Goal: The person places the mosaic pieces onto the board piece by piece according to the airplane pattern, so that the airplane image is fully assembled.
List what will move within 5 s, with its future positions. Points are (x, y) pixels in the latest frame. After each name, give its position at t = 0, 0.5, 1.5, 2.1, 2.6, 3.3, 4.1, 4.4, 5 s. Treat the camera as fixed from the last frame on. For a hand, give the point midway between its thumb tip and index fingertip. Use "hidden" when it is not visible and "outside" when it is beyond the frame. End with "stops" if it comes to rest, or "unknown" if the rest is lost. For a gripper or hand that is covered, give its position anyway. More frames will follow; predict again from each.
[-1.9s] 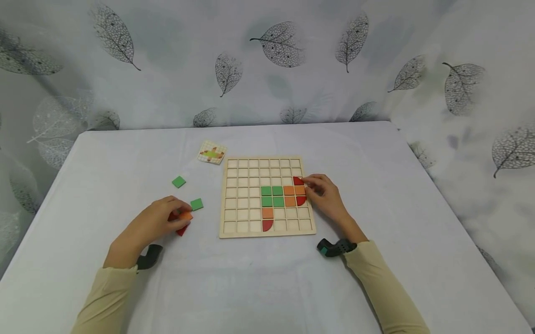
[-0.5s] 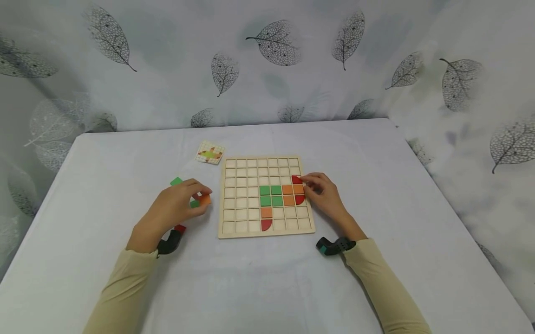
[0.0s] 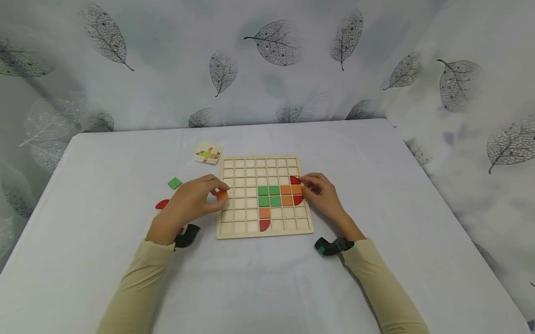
orange square tile: (222, 196) (239, 192) (259, 184) (265, 184) stops
left hand: (227, 196) (244, 193) (265, 184) (270, 183) (271, 181) (268, 183) (259, 185) (251, 187) (227, 185)

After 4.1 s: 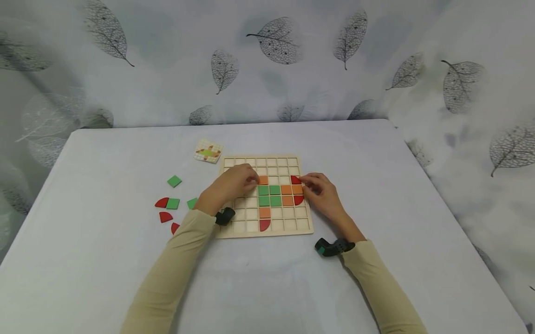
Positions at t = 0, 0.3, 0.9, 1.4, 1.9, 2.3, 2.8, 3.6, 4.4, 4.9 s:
red quarter-circle tile: (161, 202) (161, 202) (161, 202) (161, 202) (161, 202) (161, 202) (162, 202) (166, 196) (189, 189) (207, 185)
left hand: (259, 185) (252, 187) (227, 184) (207, 185) (187, 190) (173, 199) (169, 205) (173, 199) (195, 191) (212, 188)

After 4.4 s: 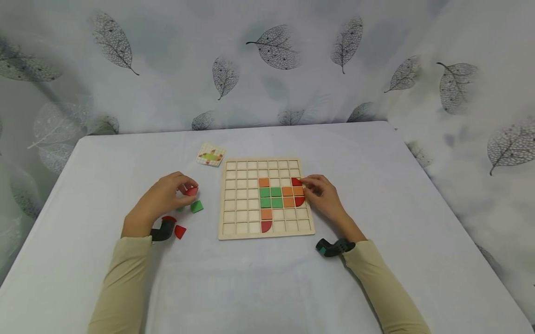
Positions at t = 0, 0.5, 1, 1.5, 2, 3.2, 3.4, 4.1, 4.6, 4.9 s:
red quarter-circle tile: (191, 191) (208, 187) (224, 184) (236, 180) (250, 179) (265, 176) stops
left hand: (197, 194) (213, 191) (230, 187) (242, 183) (256, 183) (272, 179) (271, 176) (269, 173) stops

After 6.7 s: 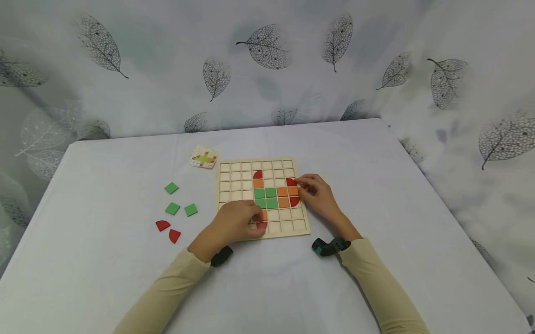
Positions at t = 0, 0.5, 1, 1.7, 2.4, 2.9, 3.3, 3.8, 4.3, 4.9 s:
left hand: (262, 226) (264, 227) (266, 231) (262, 229) (260, 225) (244, 221) (224, 220) (199, 220) (180, 218) (176, 213)

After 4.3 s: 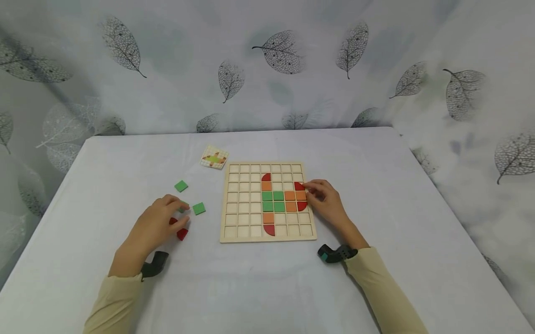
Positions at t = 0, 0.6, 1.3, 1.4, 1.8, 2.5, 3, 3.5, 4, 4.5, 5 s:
green square tile: (182, 209) (182, 206) (190, 206) (193, 205) (199, 202) (212, 196) (231, 192) (244, 193) (254, 197) stops
left hand: (190, 216) (186, 210) (191, 210) (194, 208) (201, 205) (212, 198) (232, 195) (245, 195) (255, 198) (260, 199) (253, 196)

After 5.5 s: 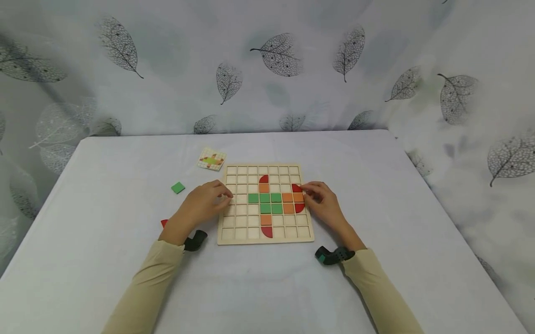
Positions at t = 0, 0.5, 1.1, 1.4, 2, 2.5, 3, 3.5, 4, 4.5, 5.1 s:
green square tile: hidden hidden (198, 210) (199, 211) (206, 206) (219, 203) (236, 205) (247, 210) (253, 210) stops
left hand: (232, 200) (218, 207) (205, 212) (202, 213) (209, 208) (223, 205) (238, 207) (251, 210) (256, 212) (254, 212) (236, 202)

